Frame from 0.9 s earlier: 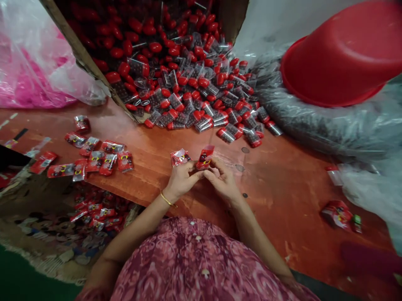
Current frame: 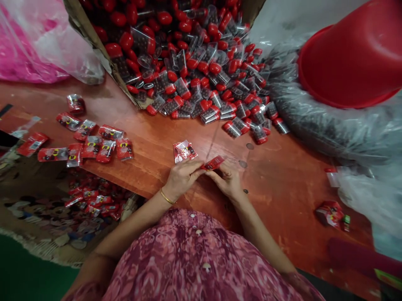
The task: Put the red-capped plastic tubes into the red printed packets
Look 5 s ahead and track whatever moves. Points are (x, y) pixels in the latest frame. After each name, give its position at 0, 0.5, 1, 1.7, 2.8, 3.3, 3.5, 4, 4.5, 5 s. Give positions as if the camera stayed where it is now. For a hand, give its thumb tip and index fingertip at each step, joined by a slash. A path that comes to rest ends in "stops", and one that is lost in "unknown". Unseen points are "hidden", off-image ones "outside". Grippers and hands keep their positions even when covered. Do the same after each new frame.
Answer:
red printed packet: (212, 164) (214, 167) (205, 155) (201, 151) (196, 151) (200, 148) (197, 148) (196, 148) (194, 151) (196, 154)
left hand: (205, 171)/(209, 164) (207, 176)/(210, 170) (206, 147)/(201, 161) (204, 149)/(198, 149) (199, 146)/(193, 154) (204, 154)/(197, 156) (197, 149)/(190, 154) (199, 150)/(193, 154) (198, 149)/(193, 155) (196, 151)/(192, 160)
right hand: (206, 171)/(205, 170) (207, 179)/(207, 169) (213, 173)/(209, 171) (216, 168)/(210, 166) (211, 170)/(206, 169) (216, 165)/(208, 165) (214, 169)/(207, 166) (214, 178)/(210, 168) (216, 180)/(212, 170) (217, 180)/(215, 171)

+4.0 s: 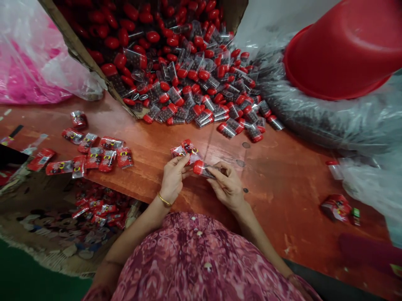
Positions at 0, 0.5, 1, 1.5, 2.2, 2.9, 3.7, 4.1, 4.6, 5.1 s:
red printed packet: (190, 151) (189, 155) (190, 157) (191, 153) (191, 154) (183, 151) (194, 156) (193, 158) (165, 174) hidden
red-capped plastic tube: (204, 170) (206, 173) (209, 172) (205, 171) (206, 167) (203, 161) (210, 170) (208, 171) hidden hidden
left hand: (192, 154)/(188, 158) (191, 152)/(189, 158) (190, 154)/(188, 163) (190, 158)/(192, 165) (194, 151)/(195, 158) (194, 152)/(196, 155) (210, 162)/(210, 158) (208, 163)/(214, 164) (178, 184)/(184, 185) unknown
right hand: (210, 180)/(205, 169) (212, 181)/(207, 171) (213, 181)/(209, 172) (211, 179)/(207, 168) (208, 174)/(203, 165) (206, 171)/(205, 159) (206, 173)/(204, 168) (202, 174)/(205, 170) (169, 195)/(171, 179) (121, 167)/(132, 154)

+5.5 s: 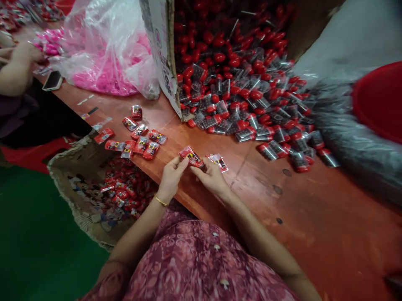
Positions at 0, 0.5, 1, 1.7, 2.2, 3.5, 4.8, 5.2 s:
red printed packet: (192, 157) (229, 169) (238, 168) (243, 168) (245, 168) (235, 196) (232, 186) (236, 188)
left hand: (190, 158)/(190, 157) (234, 170)/(231, 163) (244, 170)/(240, 168) (242, 162)/(240, 166) (253, 172)/(251, 168) (238, 207)/(238, 189) (223, 188)/(225, 179) (230, 197)/(230, 183)
right hand: (190, 167)/(190, 164) (230, 184)/(226, 172) (235, 182)/(235, 174) (240, 179)/(239, 173) (242, 180)/(238, 174) (245, 188)/(238, 183) (240, 185)/(236, 182) (247, 185)/(240, 181)

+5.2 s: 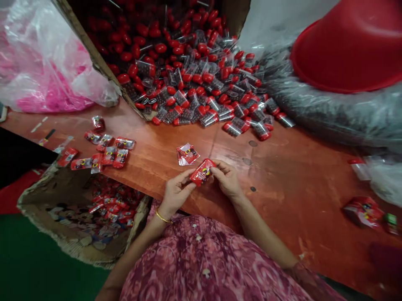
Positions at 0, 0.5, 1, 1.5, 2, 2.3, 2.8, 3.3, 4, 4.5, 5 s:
red printed packet: (203, 172) (207, 174) (197, 170) (200, 168) (201, 163) (195, 163) (194, 162) (196, 164) (190, 157) (183, 152) (180, 153)
red-capped plastic tube: hidden (218, 170) (215, 166) (231, 165) (230, 166) (224, 163) (216, 167) (212, 173) (204, 167) (200, 167) (198, 164)
left hand: (198, 183)/(198, 169) (203, 175)/(202, 173) (192, 169)/(192, 167) (198, 165)/(196, 163) (195, 160)/(196, 157) (190, 160)/(193, 157) (189, 158)/(191, 154) (190, 154)/(193, 153) (197, 152)/(196, 152) (194, 150)/(199, 153) (187, 146)/(192, 148)
right hand: (209, 167)/(206, 165) (219, 160)/(211, 162) (217, 164)/(216, 167) (226, 163)/(229, 155) (223, 168)/(235, 171) (224, 166)/(227, 166) (219, 170)/(220, 170) (213, 173)/(212, 173) (203, 170)/(203, 168) (200, 167)/(199, 167) (199, 167)/(199, 166)

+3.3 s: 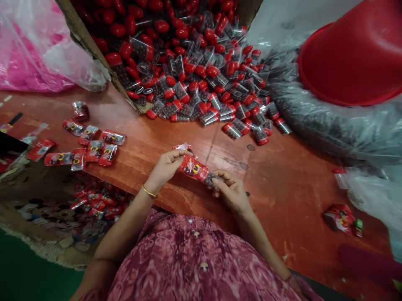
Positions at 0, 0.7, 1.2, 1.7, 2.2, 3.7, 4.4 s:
red printed packet: (194, 169) (188, 161) (181, 155) (179, 156) (180, 154) hidden (188, 148)
red-capped plastic tube: (210, 179) (203, 172) (199, 172) (196, 169) (197, 168) (199, 166) (197, 164)
left hand: (189, 158)/(192, 156) (197, 157)/(195, 155) (194, 155)/(199, 157) (187, 149)/(192, 151) (189, 150)/(195, 155) unknown
right hand: (212, 179)/(210, 178) (202, 176)/(201, 173) (199, 172)/(197, 172) (198, 172)/(197, 170) (200, 172)/(197, 168) (194, 169)/(192, 165) (197, 168)/(193, 166)

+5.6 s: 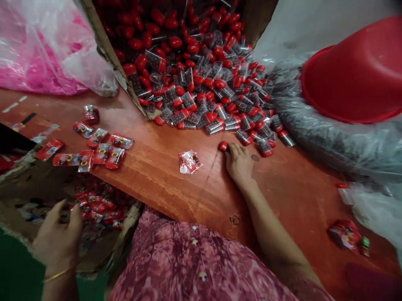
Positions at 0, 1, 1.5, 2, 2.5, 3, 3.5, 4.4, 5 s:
red-capped plastic tube: (226, 148) (225, 163) (225, 163) (225, 163) (225, 163) (225, 163) (225, 163) (225, 163) (228, 165)
red printed packet: (190, 162) (190, 160) (194, 162) (192, 163) (193, 165) (196, 170) (200, 161) (211, 167) (208, 163)
left hand: (88, 202)/(86, 199) (187, 166)/(182, 158) (188, 160)/(188, 153) (192, 161)/(190, 153) (193, 170)/(192, 161) (196, 170)/(197, 166) (202, 167)/(194, 165) (209, 168)/(207, 168) (201, 158)/(199, 163)
right hand: (227, 151)/(226, 143) (193, 163)/(200, 163) (198, 163)/(206, 157) (196, 166)/(202, 163) (202, 170)/(203, 172) (204, 174)/(206, 171) (209, 157)/(206, 160) (212, 169)/(207, 172) (228, 168)/(230, 167)

